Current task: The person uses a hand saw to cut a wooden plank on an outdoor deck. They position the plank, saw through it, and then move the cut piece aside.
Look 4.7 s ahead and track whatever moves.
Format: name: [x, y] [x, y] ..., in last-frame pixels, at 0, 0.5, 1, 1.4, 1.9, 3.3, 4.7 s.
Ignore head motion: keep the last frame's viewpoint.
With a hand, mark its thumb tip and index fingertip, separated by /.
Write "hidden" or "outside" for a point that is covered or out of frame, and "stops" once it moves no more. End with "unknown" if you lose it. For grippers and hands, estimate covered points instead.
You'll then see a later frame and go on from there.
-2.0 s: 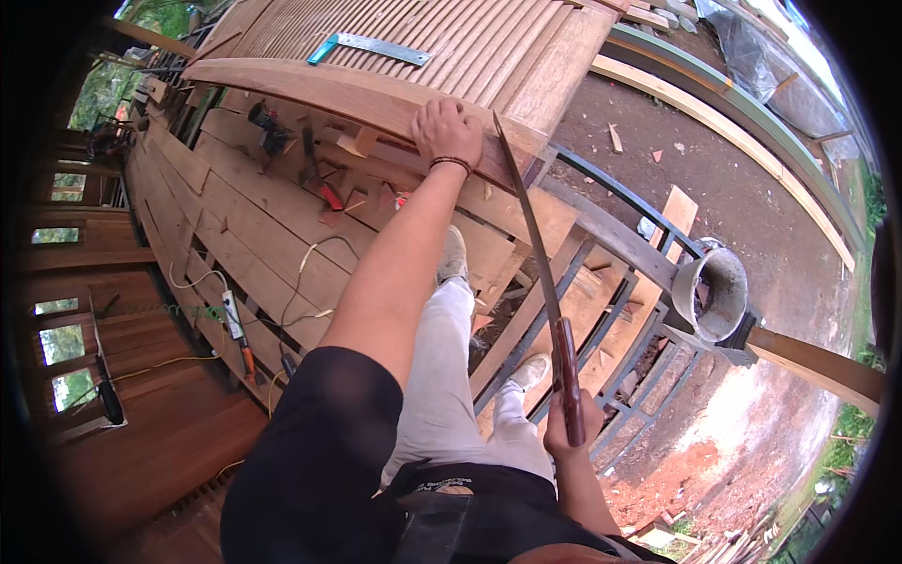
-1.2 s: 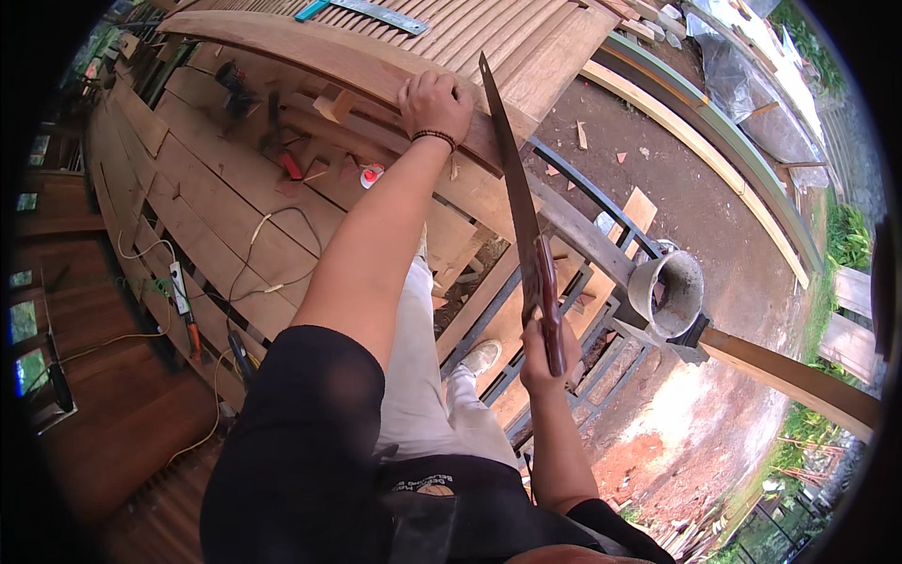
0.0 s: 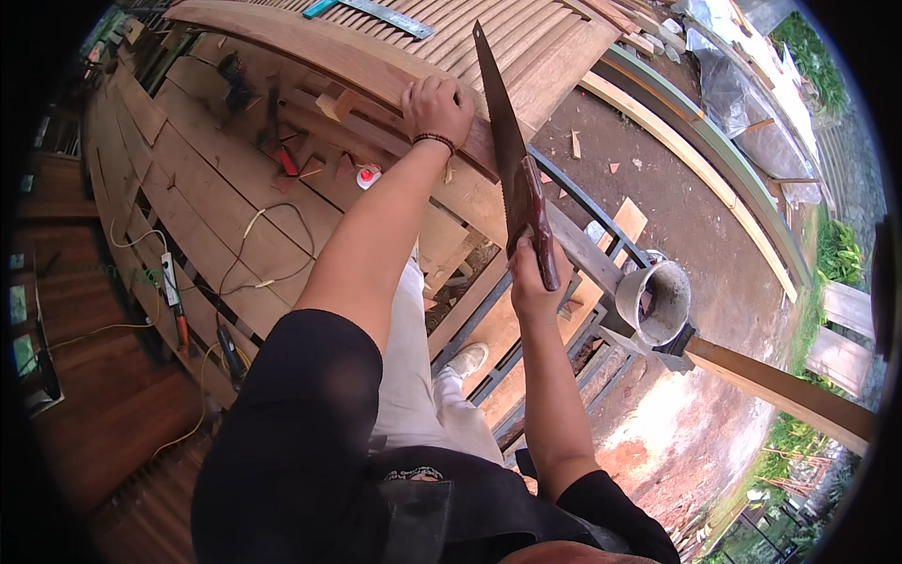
hand saw with dark red wooden handle: [513, 158] [507, 181] [517, 240] [510, 207] [525, 270] [527, 269] [516, 170]
right hand: [520, 249]/[518, 254] [521, 271]/[518, 278] [526, 344]/[522, 342] [523, 305]/[520, 306] [534, 366]/[529, 355] [531, 361]/[527, 351] [521, 259]/[517, 264]

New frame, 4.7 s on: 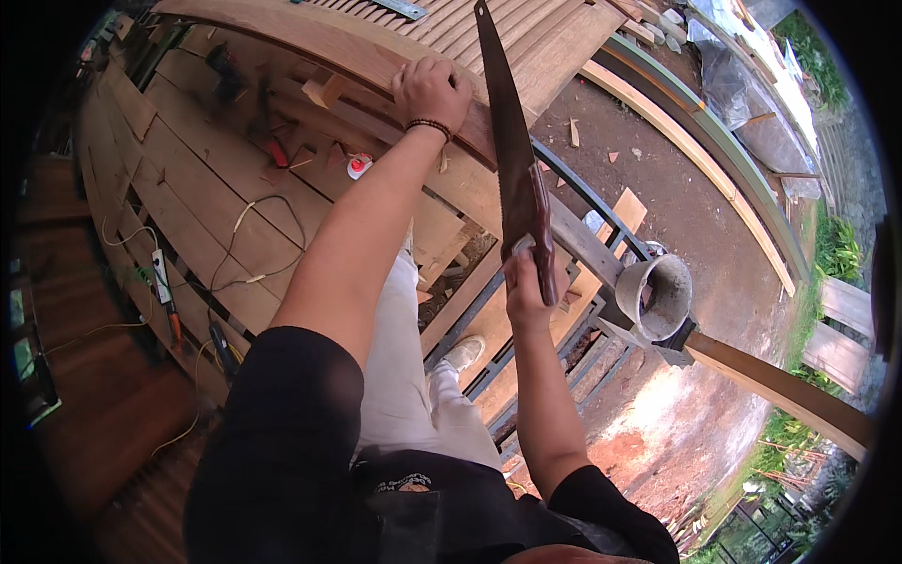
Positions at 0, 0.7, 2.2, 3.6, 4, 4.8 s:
hand saw with dark red wooden handle: [516, 158] [527, 284] [516, 140] [504, 159] [504, 176] [510, 126]
right hand: [521, 253]/[517, 259] [538, 384]/[535, 365] [527, 226]/[525, 235] [518, 249]/[516, 261] [521, 270]/[518, 273] [520, 217]/[516, 229]

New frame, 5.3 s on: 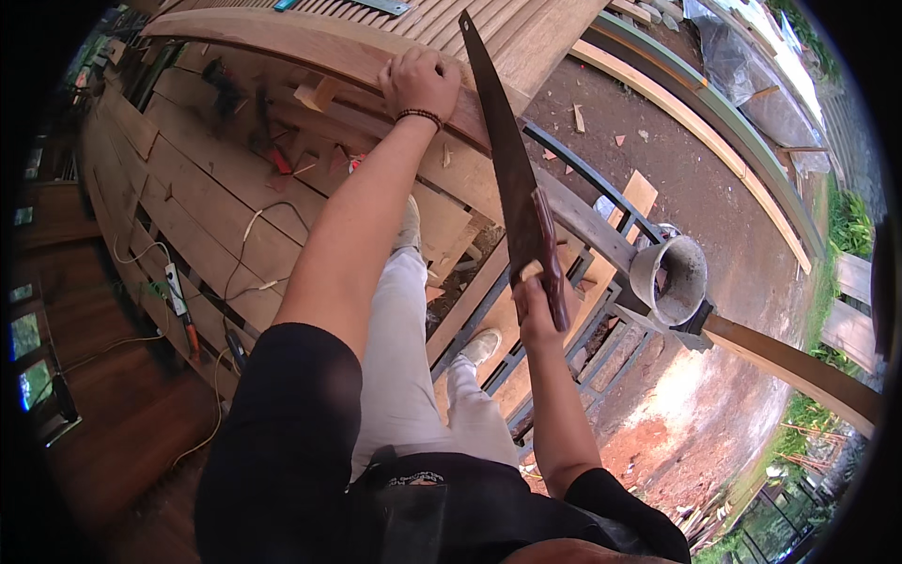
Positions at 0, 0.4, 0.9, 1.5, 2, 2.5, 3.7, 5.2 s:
hand saw with dark red wooden handle: [514, 175] [513, 170] [525, 259] [505, 133] [498, 215] [506, 246] [490, 206] hidden
left hand: [448, 63]/[439, 70] [450, 78]/[442, 82] [443, 67]/[435, 70] [446, 60]/[437, 66] [431, 63]/[422, 71] [429, 59]/[420, 64] [433, 61]/[421, 66] [471, 279]/[473, 275]
right hand: [529, 286]/[523, 287] [527, 276]/[522, 279] [529, 360]/[527, 343] [509, 233]/[508, 233] [509, 324]/[509, 321] [520, 347]/[517, 341] [498, 310]/[502, 316] [557, 418]/[559, 419]

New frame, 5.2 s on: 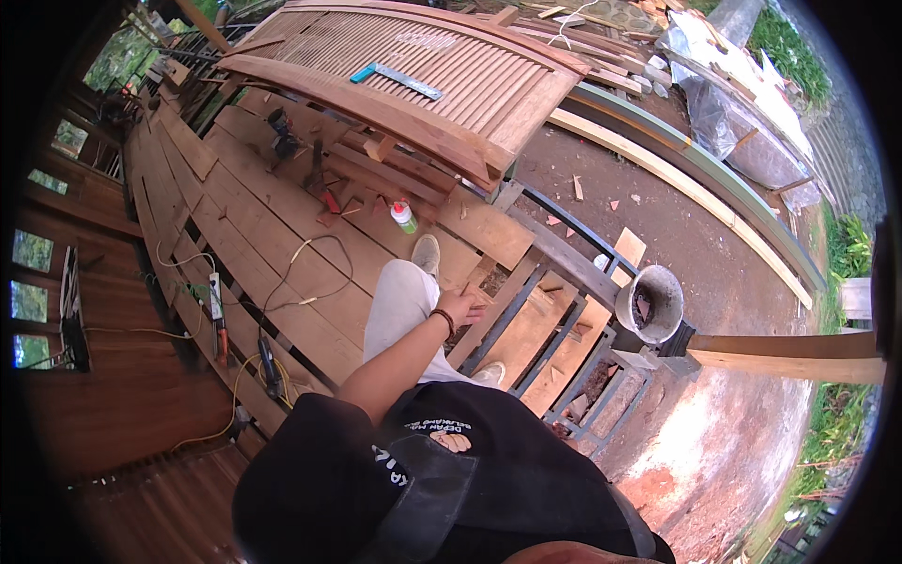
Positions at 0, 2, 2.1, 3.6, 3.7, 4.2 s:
hand saw with dark red wooden handle: hidden [571, 163] [545, 113] [540, 56] [514, 56] [531, 56]
left hand: [477, 289]/[479, 289] [311, 83]/[313, 83] [348, 61]/[353, 56] [453, 35]/[455, 24] stops
right hand: [554, 431]/[556, 435] [511, 173]/[511, 186] [494, 122]/[491, 129] [502, 60]/[503, 67] [479, 57]/[481, 62] [494, 59]/[498, 62]

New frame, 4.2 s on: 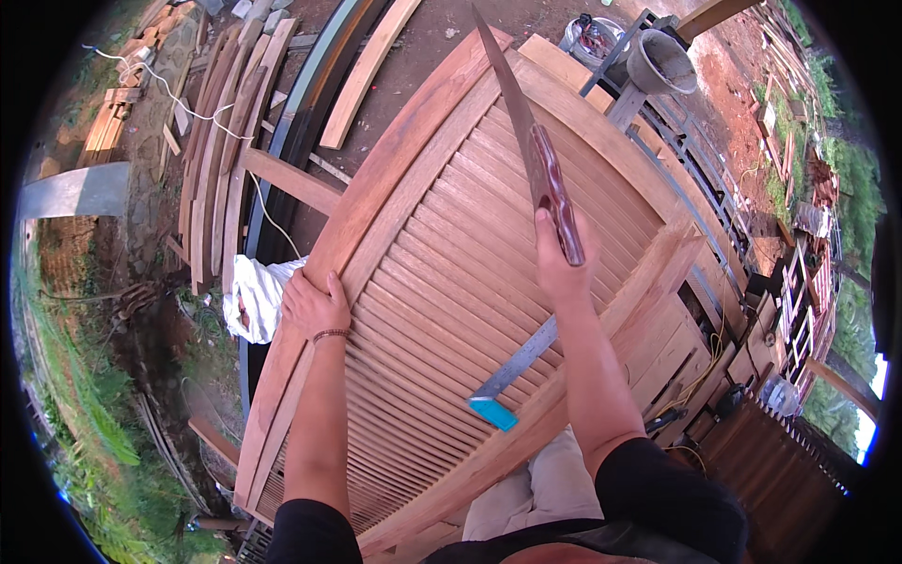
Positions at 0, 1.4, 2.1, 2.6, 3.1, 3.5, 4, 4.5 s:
hand saw with dark red wooden handle: [526, 130] [520, 63] [499, 23] [531, 115] [522, 112] [514, 69] [523, 116] [537, 159]
left hand: [330, 273]/[297, 270] [336, 268]/[301, 264] [331, 263]/[299, 263] [355, 222]/[319, 229] [390, 252]/[327, 219] [399, 245]/[341, 207] [390, 252]/[346, 212] [389, 250]/[346, 209]
right hand: [537, 205]/[539, 199] [534, 124]/[534, 135] [506, 63]/[508, 72] [545, 187]/[546, 182] [541, 190]/[544, 173] [538, 122]/[533, 129] [542, 196]/[544, 181] [549, 221]/[553, 203]

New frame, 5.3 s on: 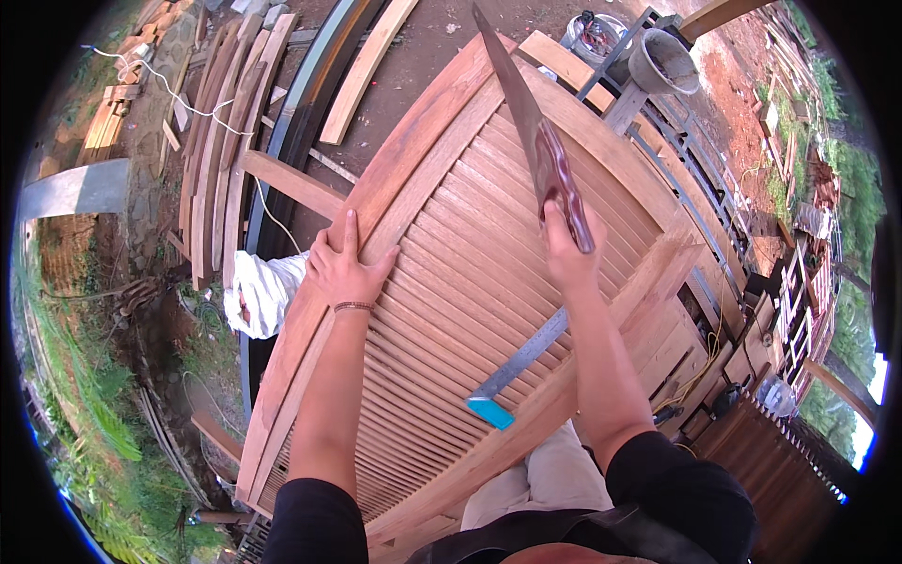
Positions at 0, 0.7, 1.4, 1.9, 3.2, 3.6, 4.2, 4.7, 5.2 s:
hand saw with dark red wooden handle: [531, 124] [527, 50] [534, 170] [534, 133] [532, 162] [530, 166] [528, 32] [529, 28] [521, 42]
left hand: [392, 253]/[350, 212] [411, 240]/[367, 198] [391, 250]/[350, 210] [394, 250]/[354, 209] [391, 253]/[350, 213] [391, 249]/[348, 209] [407, 241]/[366, 197] [410, 241]/[370, 196] [403, 245]/[362, 202]
right hand: [547, 205]/[548, 190] [540, 93]/[539, 106] [546, 234]/[547, 214] [544, 197]/[545, 188] [543, 229]/[544, 213] [541, 236]/[544, 220] [539, 80]/[537, 91] [546, 68]/[545, 83] [540, 91]/[540, 105]

